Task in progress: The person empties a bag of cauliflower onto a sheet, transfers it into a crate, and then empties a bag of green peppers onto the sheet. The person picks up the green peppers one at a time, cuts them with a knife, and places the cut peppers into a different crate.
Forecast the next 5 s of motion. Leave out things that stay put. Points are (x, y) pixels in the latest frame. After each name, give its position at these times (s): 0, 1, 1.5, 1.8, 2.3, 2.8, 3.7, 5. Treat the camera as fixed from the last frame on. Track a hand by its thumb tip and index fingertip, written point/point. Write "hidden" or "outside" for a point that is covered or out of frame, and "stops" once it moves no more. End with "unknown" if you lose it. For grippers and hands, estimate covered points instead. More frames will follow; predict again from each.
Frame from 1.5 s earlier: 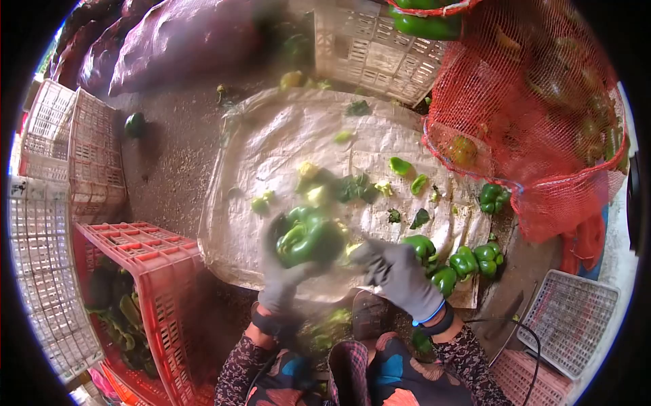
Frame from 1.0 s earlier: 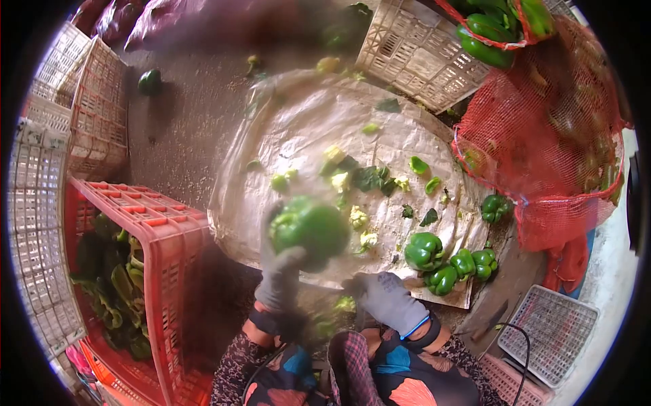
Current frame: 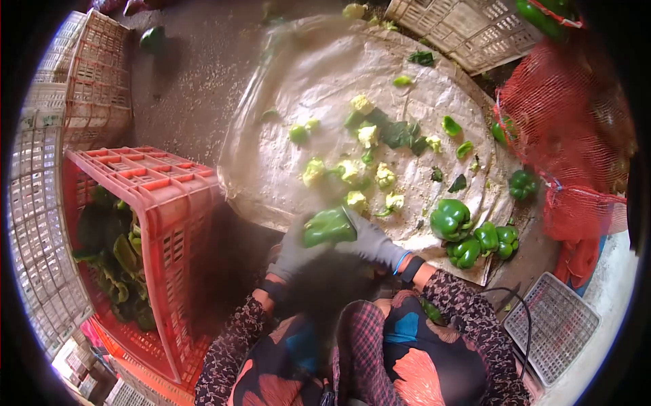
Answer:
green bell pepper: (329, 228) (276, 178) (305, 221) (314, 234) (344, 250) (224, 301) hidden hidden
green bell pepper: (451, 219) (451, 219) (451, 219) (451, 219) (451, 219) (451, 219) (401, 199) (400, 201)
left hand: (329, 242)/(313, 212) (253, 211)/(270, 181) (325, 259)/(278, 229) (325, 269)/(301, 205) (354, 273)/(347, 226) (205, 309)/(219, 258) (409, 233)/(422, 181) (420, 219)/(395, 182)
right hand: (336, 248)/(343, 207) (290, 291)/(284, 138) (301, 256)/(308, 205) (316, 274)/(330, 219) (352, 283)/(358, 230) (369, 266)/(373, 215) (412, 206)/(417, 178) (418, 224)/(428, 191)

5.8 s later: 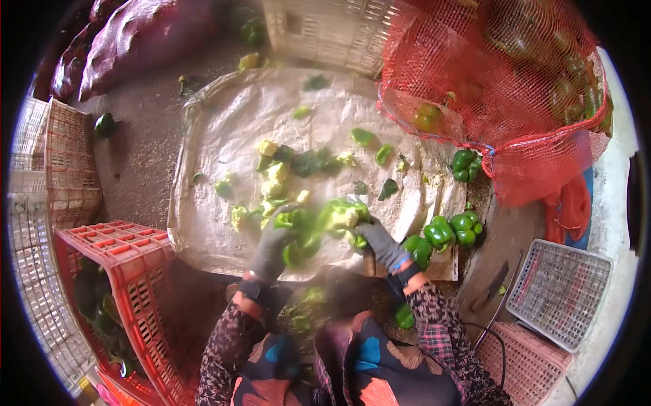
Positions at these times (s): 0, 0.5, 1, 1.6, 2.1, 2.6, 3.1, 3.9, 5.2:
green bell pepper: (331, 223) (232, 246) (223, 267) (268, 281) (274, 260) (77, 347) (78, 338) (83, 326) (94, 324)
left hand: (293, 232)/(298, 208) (95, 357)/(78, 348) (190, 266)/(209, 257) (237, 274)/(247, 268) (234, 269)/(243, 256) (75, 363)/(73, 342) (76, 346)/(74, 327) (75, 334)/(78, 325) (85, 326)/(86, 320)
right hand: (350, 229)/(343, 220) (234, 267)/(220, 220) (219, 281)/(194, 268) (255, 298)/(241, 257) (260, 288)/(248, 252) (77, 350)/(60, 334) (67, 337)/(54, 305) (72, 319)/(75, 303) (98, 329)/(74, 301)

